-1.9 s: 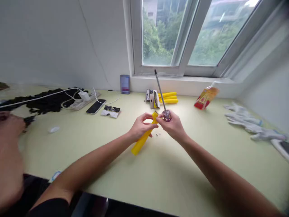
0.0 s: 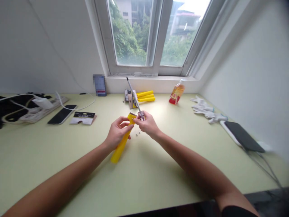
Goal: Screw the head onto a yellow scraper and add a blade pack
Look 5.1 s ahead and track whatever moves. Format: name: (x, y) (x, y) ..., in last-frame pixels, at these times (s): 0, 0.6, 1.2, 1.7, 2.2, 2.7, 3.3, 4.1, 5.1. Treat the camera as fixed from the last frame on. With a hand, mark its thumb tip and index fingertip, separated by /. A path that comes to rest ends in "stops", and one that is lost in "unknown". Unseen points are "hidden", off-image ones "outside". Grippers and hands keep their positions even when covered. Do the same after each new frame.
yellow scraper: (124, 140) (124, 141) (117, 133) (115, 130) stops
purple-handled screwdriver: (136, 102) (136, 103) (135, 106) (145, 114) (147, 115) (147, 115) (145, 111) (143, 106) (146, 106)
left hand: (136, 125)/(132, 122) (135, 125)/(131, 122) (126, 118)/(123, 116) (122, 115)/(118, 113) (122, 116)/(119, 113) (123, 117)/(120, 115) (124, 117)/(121, 116) (121, 115)/(117, 114) (121, 115)/(117, 115)
right hand: (134, 119)/(139, 118) (133, 118)/(140, 119) (139, 113)/(141, 115) (148, 118)/(151, 120) (149, 118)/(152, 120) (150, 119)/(150, 117) (150, 110)/(154, 104) (154, 102)/(155, 91) (157, 96)/(160, 98)

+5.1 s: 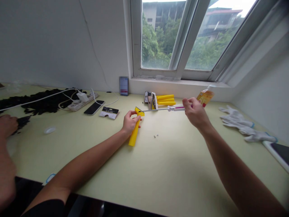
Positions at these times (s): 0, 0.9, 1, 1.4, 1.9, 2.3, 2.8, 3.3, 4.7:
yellow scraper: (136, 128) (135, 128) (136, 128) (135, 128) (135, 129) (136, 129) (134, 126) (146, 120) (163, 111)
purple-handled screwdriver: (168, 108) (164, 109) (166, 110) (165, 110) (165, 110) (167, 110) (179, 104) (180, 127) (191, 131)
left hand: (142, 115)/(138, 114) (142, 115)/(137, 114) (142, 115)/(138, 114) (141, 115)/(138, 114) (141, 116)/(137, 114) (142, 116)/(138, 115) (139, 113)/(136, 112) (149, 120)/(152, 118) (134, 121)/(134, 110)
right hand: (181, 100)/(183, 103) (175, 107)/(177, 98) (178, 104)/(179, 100) (174, 108)/(177, 99) (175, 108)/(177, 101) (176, 106)/(179, 101) (187, 103)/(187, 98) (184, 127)/(178, 119) (174, 108)/(173, 105)

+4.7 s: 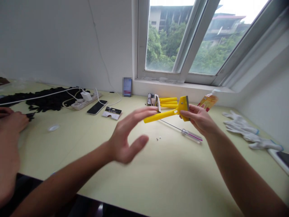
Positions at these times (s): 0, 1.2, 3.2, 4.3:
yellow scraper: (168, 114) (161, 120) hidden (181, 125)
black and white blade pack: (112, 113) (141, 125) (171, 102) (163, 109)
left hand: (140, 123)/(140, 112) (142, 136)/(143, 122) (186, 111)/(169, 92) (164, 105)/(162, 107)
right hand: (180, 111)/(179, 108) (168, 119)/(165, 117) (160, 122)/(160, 109) (175, 120)/(173, 123)

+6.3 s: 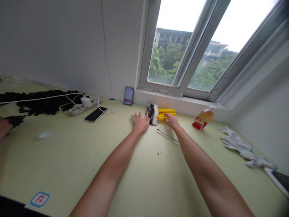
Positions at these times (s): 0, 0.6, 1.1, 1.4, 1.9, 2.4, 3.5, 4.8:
yellow scraper: hidden (163, 115) (163, 115) (162, 115) (165, 115) (172, 113) (172, 120) (167, 143)
black and white blade pack: hidden hidden hidden (155, 111) (156, 110) (162, 109) (163, 118) (175, 122)
left hand: (150, 118)/(148, 113) (155, 125)/(159, 121) (154, 124)/(158, 121) (154, 124)/(158, 121) (154, 124)/(157, 120) (154, 124)/(156, 121) (161, 129)/(159, 125) (167, 139)/(166, 136)

